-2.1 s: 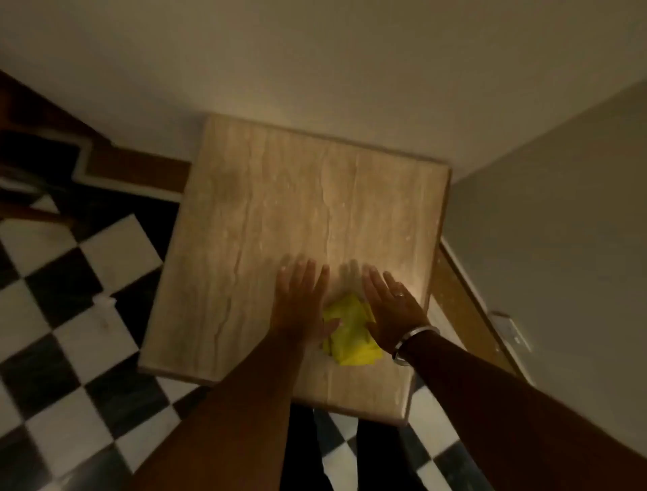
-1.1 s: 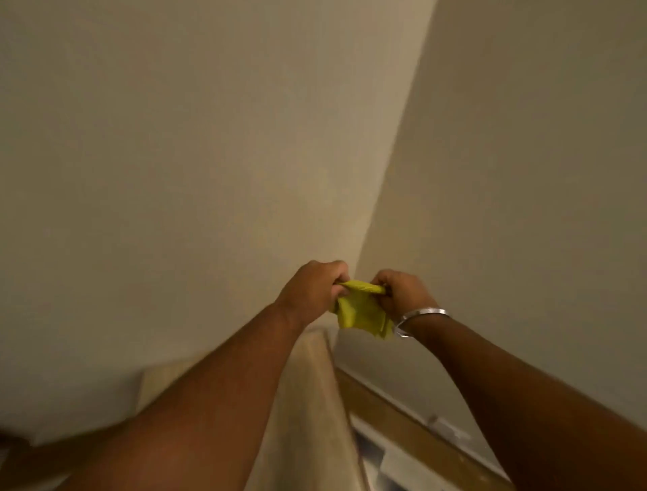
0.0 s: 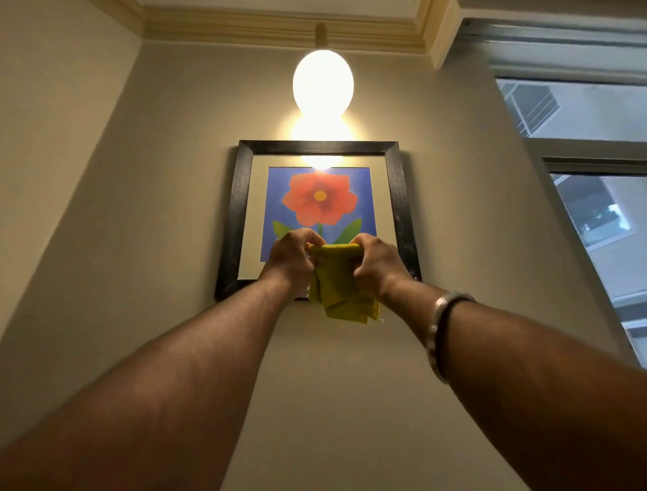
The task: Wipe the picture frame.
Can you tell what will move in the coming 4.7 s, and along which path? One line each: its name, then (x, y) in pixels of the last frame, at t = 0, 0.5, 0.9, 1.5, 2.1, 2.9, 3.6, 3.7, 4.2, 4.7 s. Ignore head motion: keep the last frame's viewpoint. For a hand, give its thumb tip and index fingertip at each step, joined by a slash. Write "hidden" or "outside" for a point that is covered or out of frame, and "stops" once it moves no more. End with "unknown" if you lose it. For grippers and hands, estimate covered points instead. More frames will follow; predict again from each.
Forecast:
yellow rag: (341, 281) (330, 284) (327, 283) (315, 286) (397, 281) (394, 296) (397, 289) (378, 279) (338, 286) (360, 240)
left hand: (319, 259)/(322, 249) (318, 271)/(312, 256) (278, 275)/(278, 235) (274, 275)/(279, 232) (293, 282)/(293, 244) (304, 296)/(295, 245) (305, 296)/(294, 243) (305, 296)/(293, 243) (304, 297)/(292, 242) (304, 298)/(282, 238)
right hand: (356, 264)/(350, 252) (331, 275)/(333, 256) (320, 299)/(325, 268) (308, 302)/(306, 279) (396, 294)/(402, 266) (396, 301)/(395, 277) (399, 284)/(397, 263) (377, 292)/(375, 267) (348, 304)/(342, 269) (354, 243)/(353, 224)

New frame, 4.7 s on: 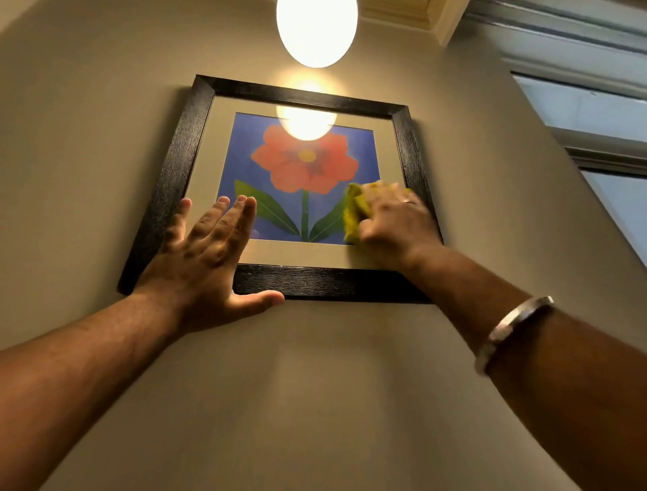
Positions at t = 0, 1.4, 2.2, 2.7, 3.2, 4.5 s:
yellow rag: (369, 210) (405, 227) (412, 260) (377, 272) (315, 266) (327, 273)
left hand: (279, 294)/(249, 197) (280, 293)/(262, 201) (281, 294)/(265, 207) (176, 281)/(170, 216) (166, 280)/(174, 219) (180, 278)/(171, 227)
right hand: (358, 215)/(356, 192) (411, 237)/(409, 195) (409, 281)/(424, 239) (348, 290)/(372, 247) (309, 279)/(327, 254) (309, 299)/(311, 251)

